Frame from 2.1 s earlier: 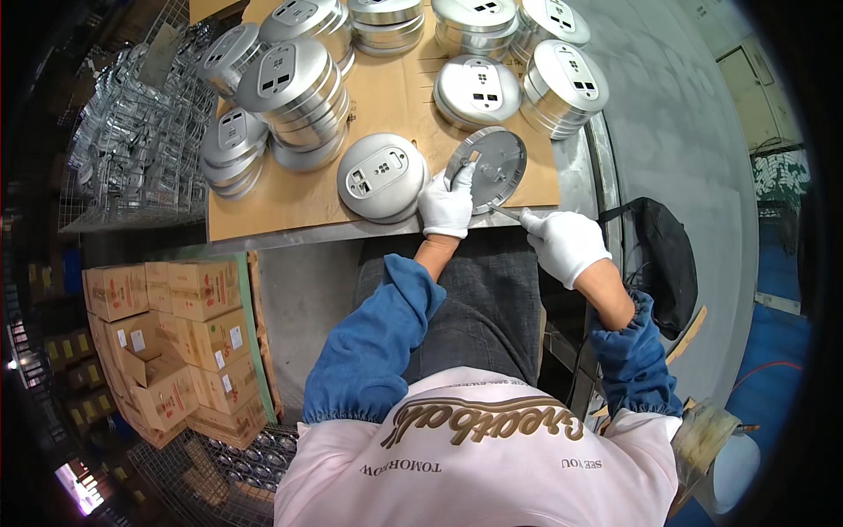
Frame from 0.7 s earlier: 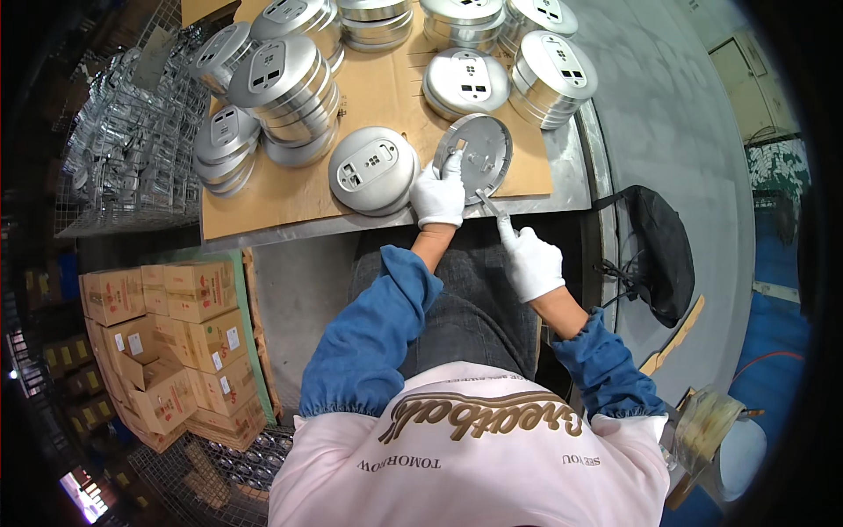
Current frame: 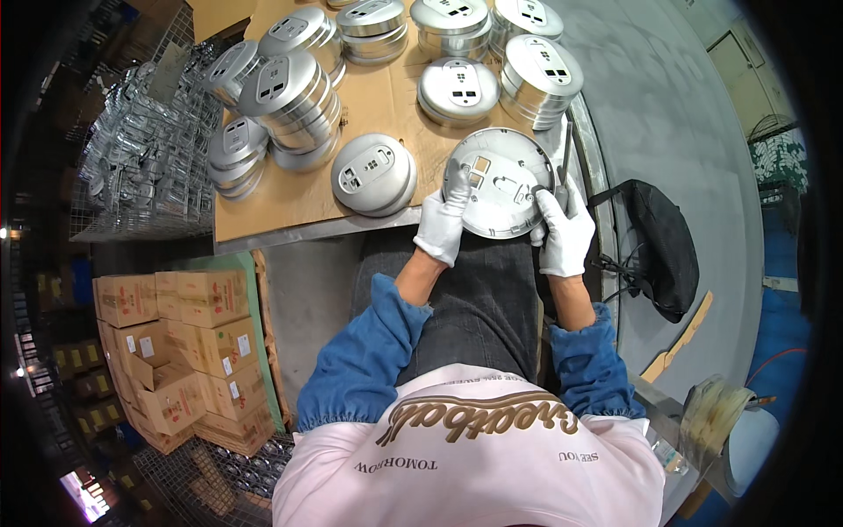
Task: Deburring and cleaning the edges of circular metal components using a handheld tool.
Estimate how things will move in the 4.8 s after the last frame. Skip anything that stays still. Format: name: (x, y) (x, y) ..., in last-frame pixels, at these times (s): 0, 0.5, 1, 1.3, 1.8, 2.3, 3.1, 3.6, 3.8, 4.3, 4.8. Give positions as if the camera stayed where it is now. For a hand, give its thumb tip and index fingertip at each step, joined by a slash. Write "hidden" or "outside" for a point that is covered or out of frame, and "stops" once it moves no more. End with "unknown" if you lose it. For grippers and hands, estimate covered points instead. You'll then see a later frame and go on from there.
round silver metal cover: (499, 182) (506, 188) (482, 126) (455, 83) stops
round silver metal cover: (370, 171) (370, 171) (370, 171) (370, 171) (370, 171) (373, 169) (372, 171) (418, 157) (458, 164) (464, 161) (472, 160)
thin metal deburring tool: (564, 169) (567, 174) (566, 180) (556, 189) (543, 199) (536, 205) (504, 210) (508, 212) (511, 210) (484, 213) (504, 207)
left hand: (460, 172)/(481, 182) (440, 183)/(474, 170) (497, 170)/(477, 143) (471, 108)/(460, 77) (464, 111)/(463, 89) (355, 157)/(332, 145) (386, 217)/(362, 186) (414, 191)/(405, 163) (440, 178)/(450, 176) (447, 165)/(443, 167) (460, 160)/(448, 167)
right hand: (541, 192)/(555, 175) (550, 194)/(553, 178) (559, 195)/(558, 182) (552, 209)/(550, 196) (540, 218)/(537, 205) (532, 224)/(529, 213) (503, 234)/(503, 220) (505, 235)/(505, 222) (506, 233)/(510, 217) (487, 241)/(492, 216) (521, 232)/(516, 207)

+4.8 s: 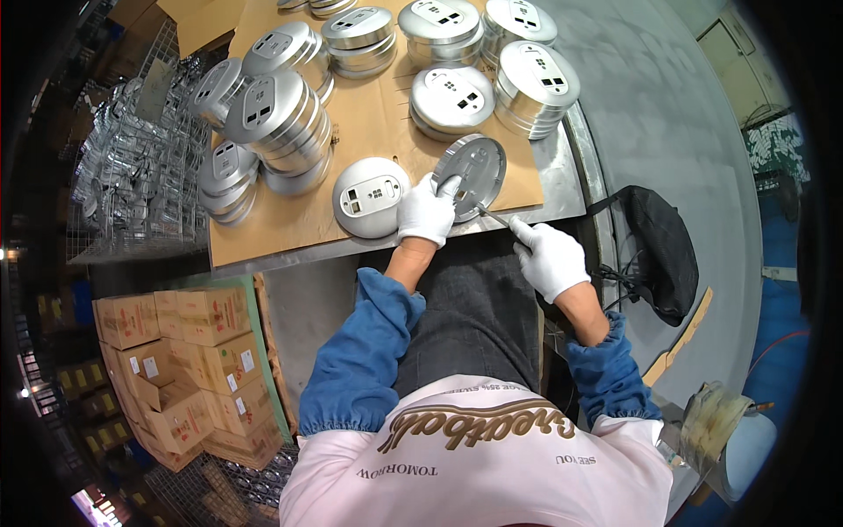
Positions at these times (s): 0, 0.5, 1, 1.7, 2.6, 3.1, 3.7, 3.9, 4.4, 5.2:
round silver metal cover: (469, 178) (467, 176) (467, 178) (452, 175) (460, 181) (458, 179) (451, 185) (474, 187) (487, 203) (469, 179)
thin metal deburring tool: (503, 221) (499, 218) (493, 212) (494, 224) (493, 221) (490, 220) (530, 220) (545, 199) (547, 175) (494, 219)
left hand: (457, 176)/(445, 182) (465, 182)/(450, 183) (466, 186)/(456, 187) (457, 177)/(445, 184) (464, 184)/(450, 190) (464, 183)/(451, 190) (448, 178)/(438, 187) (465, 183)/(464, 185) (473, 184)/(464, 183) (466, 171)/(447, 177)
right hand: (521, 246)/(515, 222) (518, 235)/(513, 222) (517, 218)/(510, 217) (520, 264)/(507, 231) (521, 233)/(512, 228) (514, 231)/(507, 228) (519, 240)/(531, 209) (524, 220)/(540, 198) (536, 192)/(551, 163) (518, 232)/(506, 222)

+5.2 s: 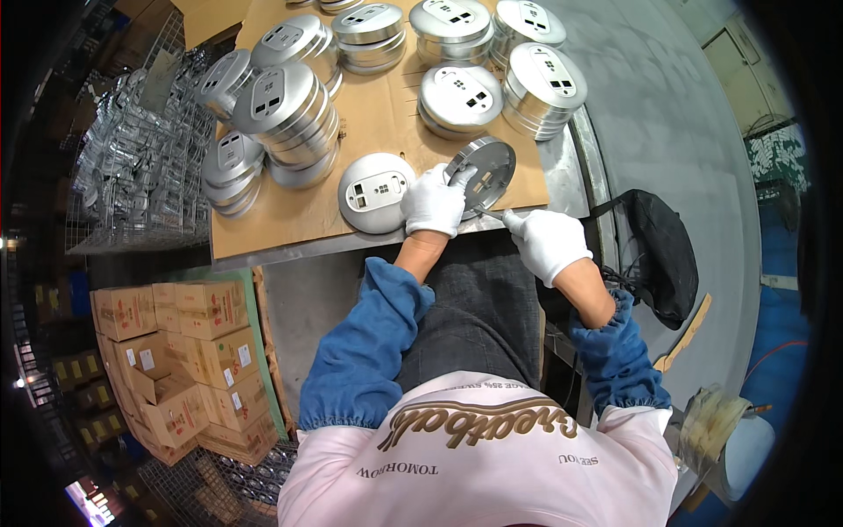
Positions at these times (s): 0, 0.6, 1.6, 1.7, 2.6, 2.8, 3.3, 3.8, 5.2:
round silver metal cover: (479, 175) (480, 178) (478, 178) (479, 177) (469, 178) (466, 175) (505, 189) (486, 175) (478, 174)
thin metal deburring tool: (499, 217) (493, 211) (498, 221) (496, 220) (487, 227) (492, 223) (563, 180) (554, 186) (497, 225)
left hand: (473, 170)/(453, 175) (472, 172)/(454, 177) (469, 172)/(448, 183) (471, 172)/(449, 185) (458, 170)/(442, 179) (455, 170)/(439, 178) (483, 181)/(482, 181) (477, 172)/(464, 174) (469, 174)/(461, 180)
right hand: (522, 231)/(511, 221) (518, 221)/(517, 223) (521, 234)/(510, 223) (520, 233)/(508, 225) (514, 263)/(499, 230) (515, 261)/(502, 227) (538, 203)/(556, 179) (555, 212)/(563, 175) (514, 267)/(509, 229)

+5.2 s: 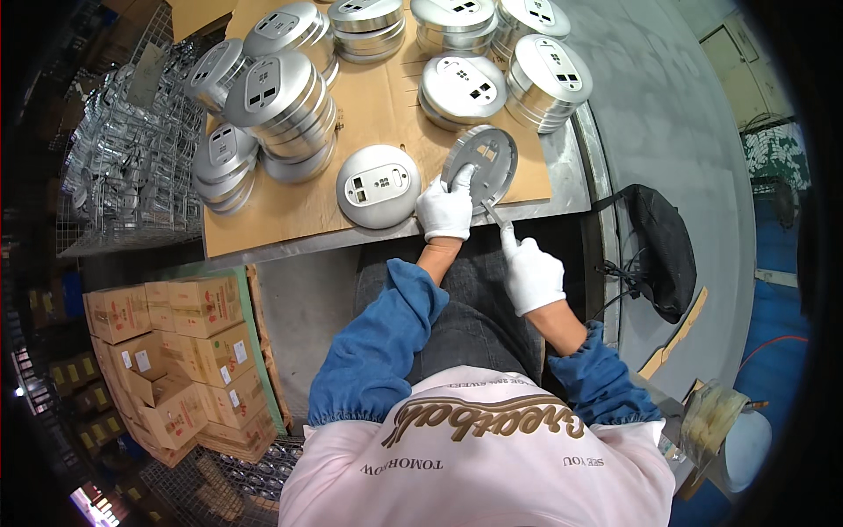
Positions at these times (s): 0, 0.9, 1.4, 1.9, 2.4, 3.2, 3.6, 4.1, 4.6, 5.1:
round silver metal cover: (479, 167) (484, 171) (480, 168) (485, 172) (487, 174) (481, 170) (513, 188) (481, 171) (494, 173) (494, 175)
thin metal deburring tool: (499, 219) (505, 208) (501, 215) (504, 214) (501, 210) (550, 205) (574, 173) (557, 198) (513, 217) (510, 211)
left hand: (470, 167)/(461, 173) (473, 173)/(465, 174) (469, 166)/(460, 173) (473, 175)/(462, 175) (476, 176)/(462, 183) (465, 167)/(463, 173) (491, 182)/(487, 179) (469, 165)/(458, 171) (486, 168)/(469, 177) (485, 171)/(467, 184)
right hand: (516, 261)/(511, 223) (530, 225)/(525, 224) (526, 255)/(511, 222) (531, 228)/(519, 220) (528, 227)/(524, 225) (528, 221)/(546, 200) (551, 197)/(570, 167) (548, 220)/(556, 187) (532, 235)/(532, 228) (532, 226)/(530, 226)

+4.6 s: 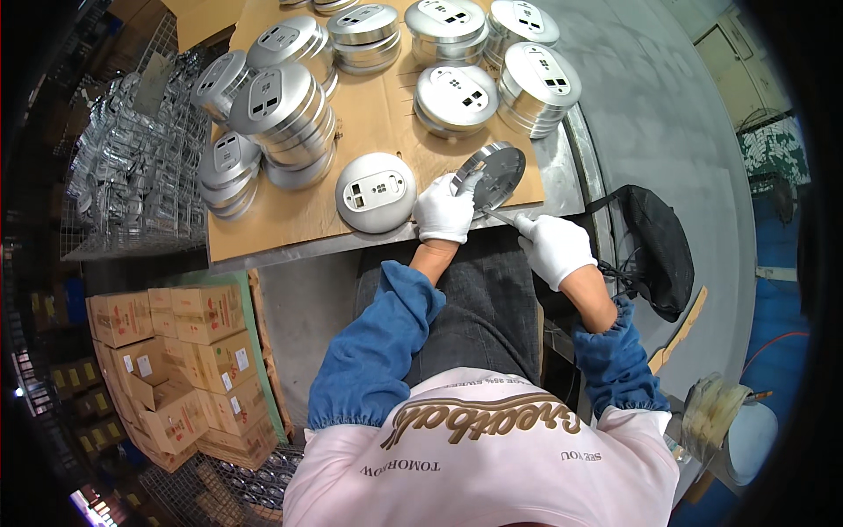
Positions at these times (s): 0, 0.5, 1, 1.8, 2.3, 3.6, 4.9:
round silver metal cover: (489, 178) (488, 179) (476, 176) (477, 181) (478, 184) (491, 184) (506, 193)
thin metal deburring tool: (507, 220) (504, 214) (499, 224) (501, 219) (494, 213) (504, 222) (574, 180)
left hand: (480, 173)/(464, 183) (479, 176)/(463, 189) (460, 168)/(453, 180) (466, 177)/(456, 188) (467, 179)/(457, 187) (479, 185)/(464, 190) (465, 171)/(477, 181)
right hand: (526, 238)/(527, 230) (526, 228)/(524, 228) (515, 262)/(510, 228) (527, 231)/(517, 226) (523, 221)/(517, 221) (523, 238)/(518, 229) (547, 204)/(563, 178)

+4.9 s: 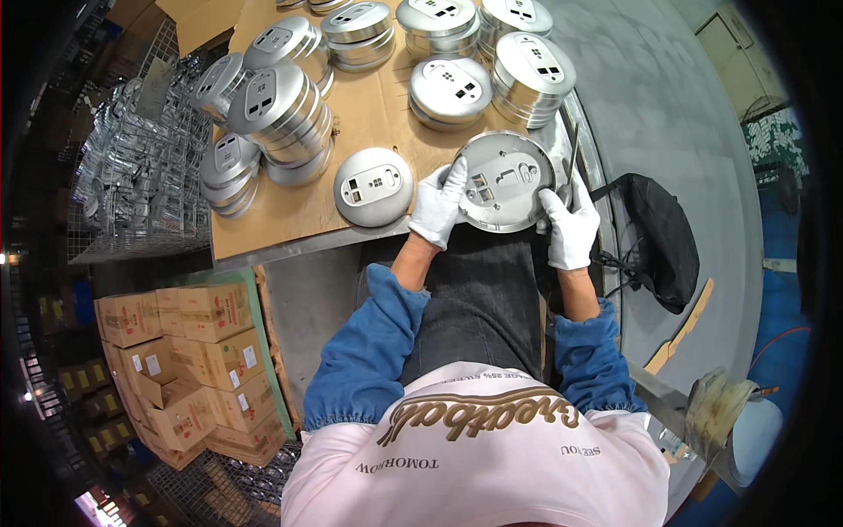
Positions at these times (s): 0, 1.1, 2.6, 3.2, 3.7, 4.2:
round silver metal cover: (502, 182) (487, 125) (451, 81) stops
round silver metal cover: (373, 187) (373, 187) (374, 185) (374, 186) (402, 176) (416, 175)
thin metal deburring tool: (572, 167) (565, 185) (532, 213) (519, 223) (500, 212) (499, 210)
left hand: (460, 161)/(473, 171) (503, 172)/(482, 130) (364, 197)/(339, 181) (389, 226)/(361, 197) (368, 180)/(389, 174) (393, 173)/(400, 178)
right hand: (544, 192)/(561, 165) (554, 201)/(555, 186) (526, 229)/(523, 215) (512, 239)/(510, 224) (503, 224)/(495, 211) (504, 228)/(497, 217)

